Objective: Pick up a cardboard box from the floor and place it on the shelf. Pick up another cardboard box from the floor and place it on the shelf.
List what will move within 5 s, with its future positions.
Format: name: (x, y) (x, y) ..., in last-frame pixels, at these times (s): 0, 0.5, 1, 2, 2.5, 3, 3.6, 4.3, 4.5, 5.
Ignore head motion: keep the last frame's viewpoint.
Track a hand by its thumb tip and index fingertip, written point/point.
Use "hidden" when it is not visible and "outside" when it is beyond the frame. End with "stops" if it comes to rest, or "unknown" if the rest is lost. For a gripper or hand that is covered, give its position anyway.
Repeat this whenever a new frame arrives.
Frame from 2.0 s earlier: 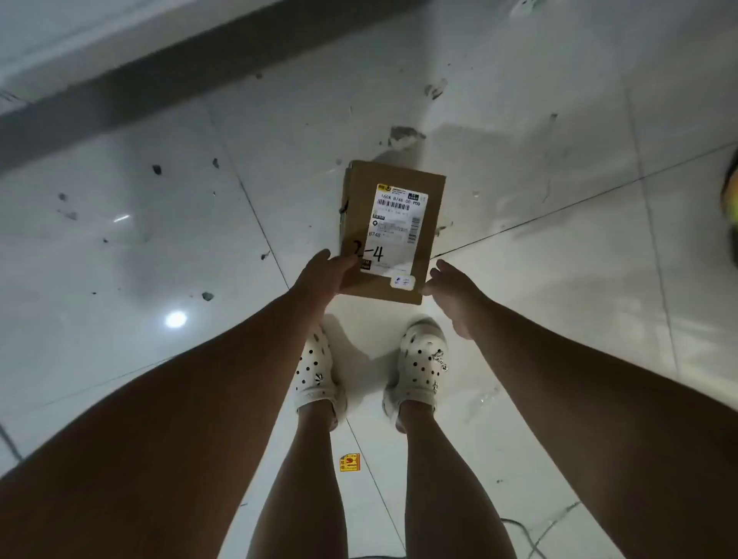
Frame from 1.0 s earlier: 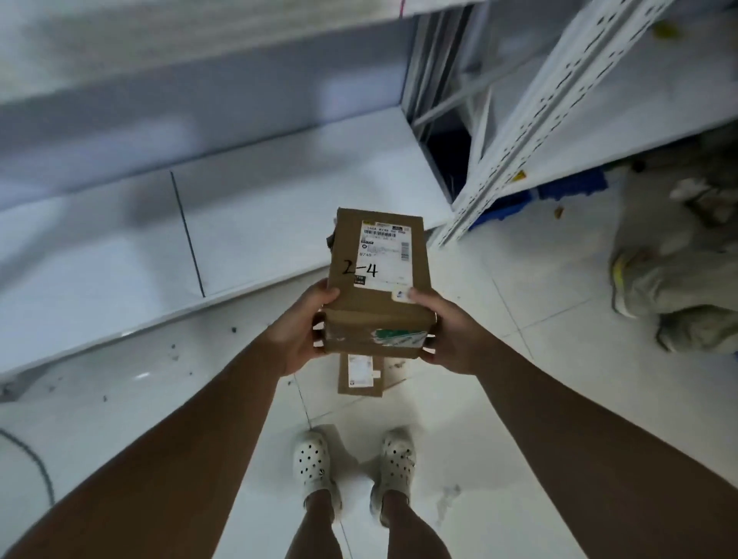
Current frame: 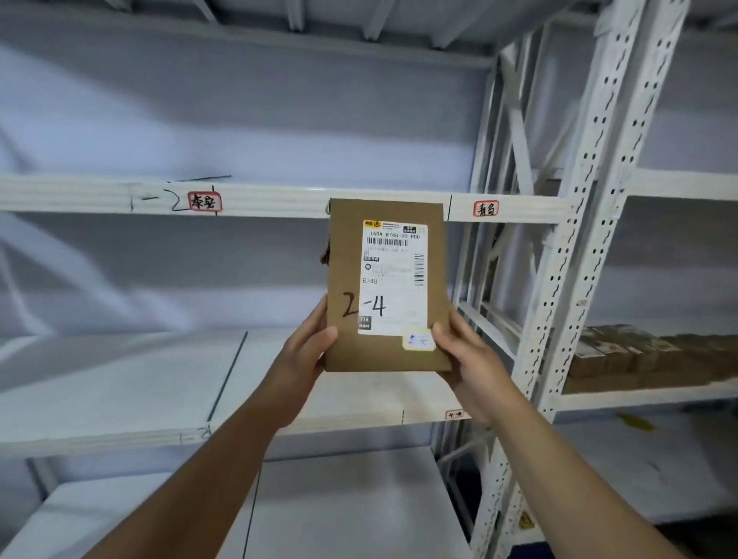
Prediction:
cardboard box marked 2-4: (386, 286) (260, 166) (182, 75) (224, 122) (214, 129) (214, 129) (214, 129) (214, 129) (214, 129) hidden
left hand: (343, 332)/(347, 296) (204, 223)/(208, 187) (122, 119)/(123, 76) (186, 168)/(182, 164) (175, 147)/(168, 126) (218, 171)/(227, 147) (257, 243)/(262, 204) (320, 388)/(320, 331) (314, 420)/(316, 370) (324, 502)/(324, 459)
right hand: (428, 329)/(429, 289) (296, 216)/(313, 168) (216, 123)/(225, 92) (249, 167)/(253, 169) (250, 150)/(269, 125) (261, 158)/(267, 128) (308, 247)/(336, 219) (366, 348)/(382, 321) (376, 389)/(389, 361) (389, 483)/(404, 458)

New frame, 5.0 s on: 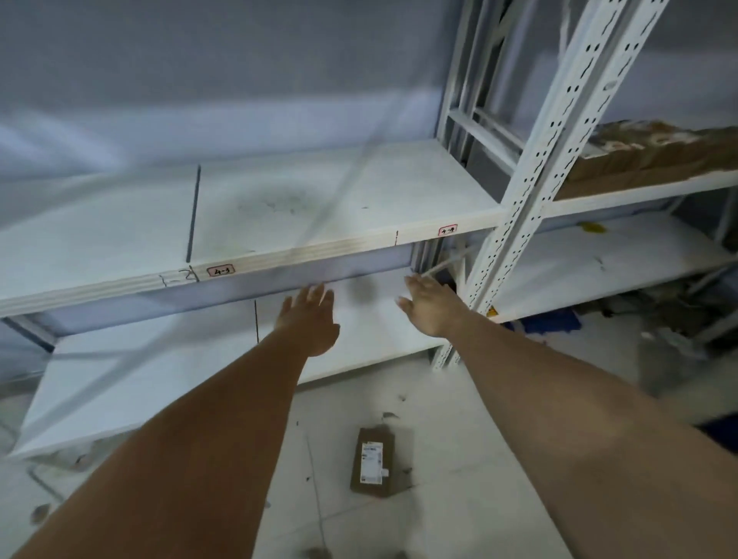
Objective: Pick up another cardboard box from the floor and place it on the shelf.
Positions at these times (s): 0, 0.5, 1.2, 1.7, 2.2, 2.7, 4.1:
cardboard box with white shipping label: (372, 461) (372, 461) (372, 461) (371, 457) (355, 466) (355, 423) outside
left hand: (336, 319)/(328, 284) (333, 415)/(332, 391) (343, 469)/(340, 459) (356, 468)/(356, 477) (346, 470)/(346, 481) (339, 432)/(341, 439) (302, 36)/outside
right hand: (398, 297)/(408, 275) (379, 402)/(386, 388) (392, 473)/(396, 466) (391, 469)/(392, 478) (364, 467)/(369, 470) (372, 437)/(369, 430) (420, 57)/(449, 10)

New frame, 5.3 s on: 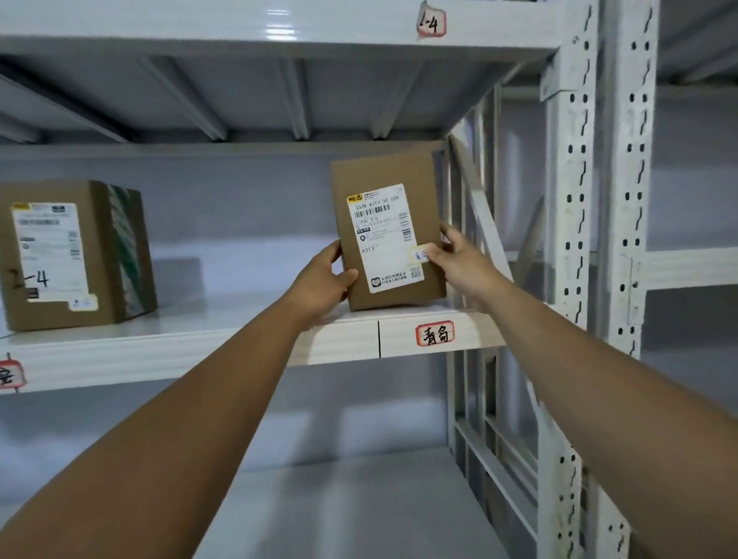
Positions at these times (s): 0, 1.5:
cardboard box with white shipping label: (389, 231) (358, 237)
left hand: (353, 270)/(353, 237) (169, 333)/(166, 281)
right hand: (427, 247)/(432, 219) (304, 332)/(307, 294)

